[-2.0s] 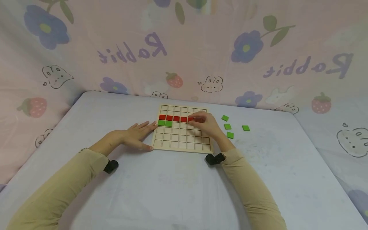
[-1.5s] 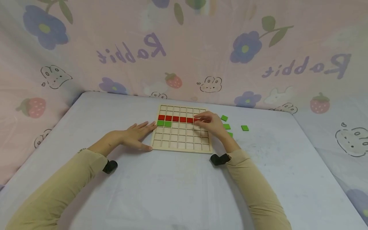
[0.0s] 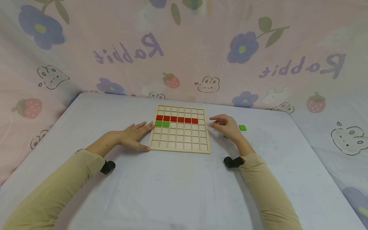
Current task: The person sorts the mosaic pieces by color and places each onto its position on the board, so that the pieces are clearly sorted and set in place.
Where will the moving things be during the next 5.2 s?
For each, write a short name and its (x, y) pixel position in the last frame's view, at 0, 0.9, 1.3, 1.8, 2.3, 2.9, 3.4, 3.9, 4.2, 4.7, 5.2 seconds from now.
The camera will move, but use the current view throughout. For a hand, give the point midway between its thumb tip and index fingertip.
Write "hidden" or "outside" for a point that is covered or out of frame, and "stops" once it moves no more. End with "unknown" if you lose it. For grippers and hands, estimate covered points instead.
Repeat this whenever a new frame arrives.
green square mosaic tile: (224, 126) (224, 126) (224, 126) (224, 127) (222, 128) (220, 127) (216, 123) (211, 122) (207, 121) (200, 119) (192, 119)
right hand: (212, 122) (223, 125) (224, 126) (225, 127) (225, 127) (223, 126) (219, 123) (214, 121) (209, 121) (200, 119) (192, 118)

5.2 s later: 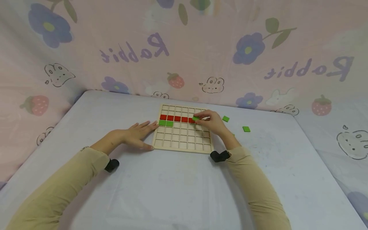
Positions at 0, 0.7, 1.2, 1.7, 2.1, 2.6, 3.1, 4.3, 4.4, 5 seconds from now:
green square mosaic tile: (196, 119) (187, 120) (183, 121) (179, 123) stops
right hand: (196, 118) (188, 120) (183, 121) (179, 123) (178, 124) (178, 125) (178, 125) (186, 121) (187, 121) (197, 122)

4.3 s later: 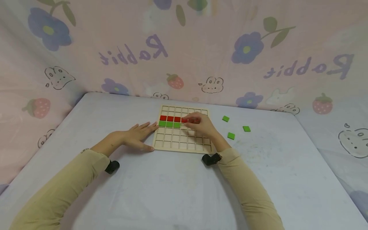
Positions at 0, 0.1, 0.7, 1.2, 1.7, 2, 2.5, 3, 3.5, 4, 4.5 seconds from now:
right hand: (185, 122) (187, 122) (196, 122) (204, 123) (210, 125) (213, 125) (221, 125) (227, 126) (231, 130) (232, 133) (231, 135)

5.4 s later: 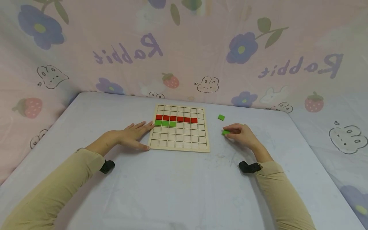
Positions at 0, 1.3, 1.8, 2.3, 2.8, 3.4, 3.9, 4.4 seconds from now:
green square mosaic tile: (225, 133) (213, 125) (207, 124) (201, 123) (194, 123) (189, 123) (185, 124) (182, 125)
right hand: (227, 132) (214, 125) (208, 123) (200, 123) (195, 123) (189, 123) (184, 124) (182, 125)

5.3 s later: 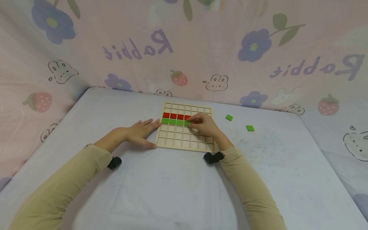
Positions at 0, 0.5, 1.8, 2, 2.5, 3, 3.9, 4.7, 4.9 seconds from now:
right hand: (189, 124) (192, 123) (213, 119) (215, 118) (218, 117) (222, 115) (227, 117) (228, 120) (228, 120)

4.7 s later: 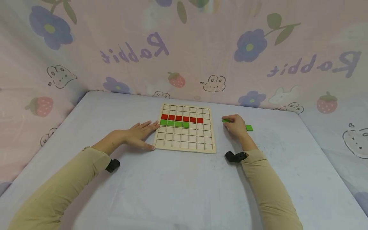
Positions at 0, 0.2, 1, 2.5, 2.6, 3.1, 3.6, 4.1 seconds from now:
green square mosaic tile: (227, 120) (226, 121) (222, 119) (208, 121) (207, 121) (201, 123) (197, 126) (193, 126)
right hand: (226, 121) (226, 121) (223, 118) (207, 121) (207, 121) (201, 124) (197, 126) (194, 127)

